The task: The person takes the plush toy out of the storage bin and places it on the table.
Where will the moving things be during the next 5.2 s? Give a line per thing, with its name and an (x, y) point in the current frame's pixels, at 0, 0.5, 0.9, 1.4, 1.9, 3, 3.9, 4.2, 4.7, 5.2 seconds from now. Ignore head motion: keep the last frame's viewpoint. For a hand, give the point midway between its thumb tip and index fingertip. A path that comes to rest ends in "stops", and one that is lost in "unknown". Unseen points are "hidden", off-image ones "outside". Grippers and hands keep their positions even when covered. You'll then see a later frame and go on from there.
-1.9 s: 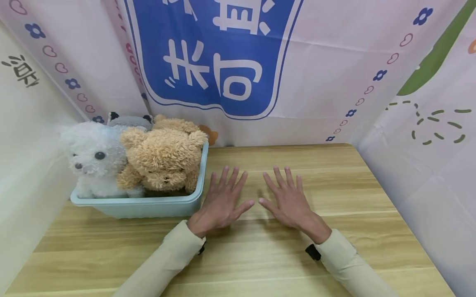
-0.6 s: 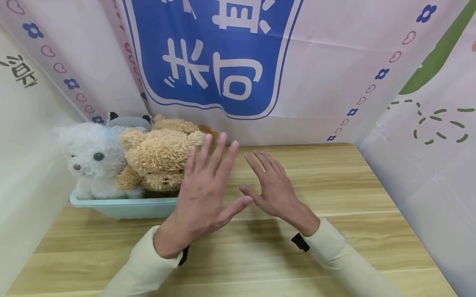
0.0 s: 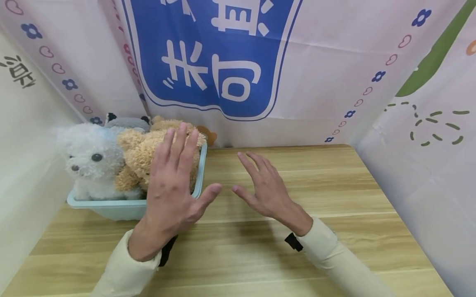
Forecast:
tan teddy bear: (147, 165) (147, 165) (147, 165) (147, 165) (147, 165) (147, 165) (147, 165) (147, 165) (147, 165) (162, 167)
left hand: (201, 158) (159, 145) (120, 142) (86, 151) (64, 161) (68, 184) (67, 195) (71, 197) (69, 199) (63, 197)
right hand: (229, 170) (225, 168) (222, 167) (219, 167) (211, 164) (199, 160) (186, 154) (181, 151) (175, 151) (168, 152)

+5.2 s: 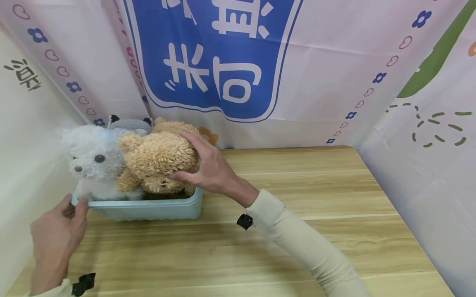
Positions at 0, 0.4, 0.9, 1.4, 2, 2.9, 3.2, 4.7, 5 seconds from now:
tan teddy bear: (160, 169) (159, 170) (158, 171) (153, 171) (150, 169) (149, 165) (150, 162) (175, 121) (190, 113)
right hand: (169, 153) (169, 156) (170, 159) (162, 157) (157, 154) (156, 143) (158, 138) (197, 87) (213, 81)

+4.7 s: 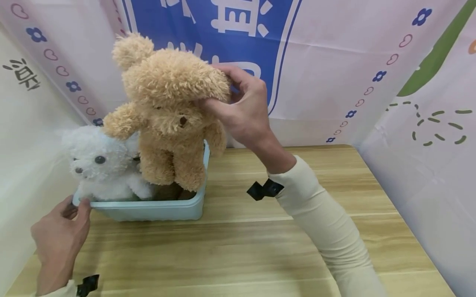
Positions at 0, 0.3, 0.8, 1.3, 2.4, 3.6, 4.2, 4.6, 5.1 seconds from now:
tan teddy bear: (173, 120) (189, 112) (225, 99) (257, 100) (290, 122) (307, 130) (303, 133) (299, 136) (298, 137)
right hand: (196, 86) (212, 79) (245, 66) (276, 71) (303, 95) (319, 104) (315, 108) (306, 110) (308, 105)

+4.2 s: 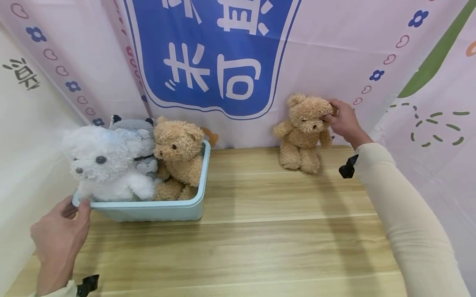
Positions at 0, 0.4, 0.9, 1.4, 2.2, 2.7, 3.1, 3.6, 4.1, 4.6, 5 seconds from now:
right hand: (315, 109) (306, 111) (308, 106) (307, 108) (282, 99) (254, 101) (232, 106) (213, 116) (197, 127) (182, 135) (178, 137)

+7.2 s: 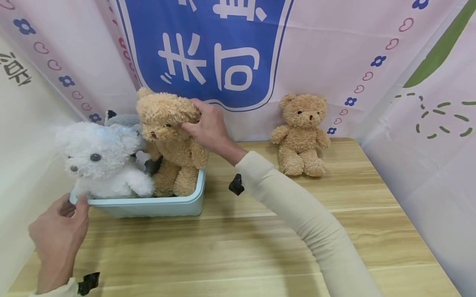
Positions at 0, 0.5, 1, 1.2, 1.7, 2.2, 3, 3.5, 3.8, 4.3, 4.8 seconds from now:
tan teddy bear: (173, 144) (173, 131) (176, 114) (181, 106) (205, 106) (234, 102) (273, 126) (290, 146) (299, 154) (309, 164) (317, 170)
right hand: (177, 112) (178, 97) (185, 79) (189, 70) (212, 66) (248, 62) (288, 91) (304, 114) (314, 121) (323, 132) (332, 138)

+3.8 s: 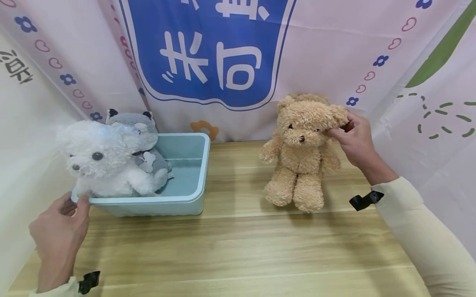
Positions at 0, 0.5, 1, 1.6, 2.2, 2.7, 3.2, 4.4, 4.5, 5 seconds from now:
tan teddy bear: (301, 153) (310, 163) (318, 170) (317, 174) (316, 176) stops
right hand: (316, 121) (325, 131) (334, 138) (331, 144) (329, 149) (328, 149) (328, 149) (328, 121) (325, 116) (286, 107)

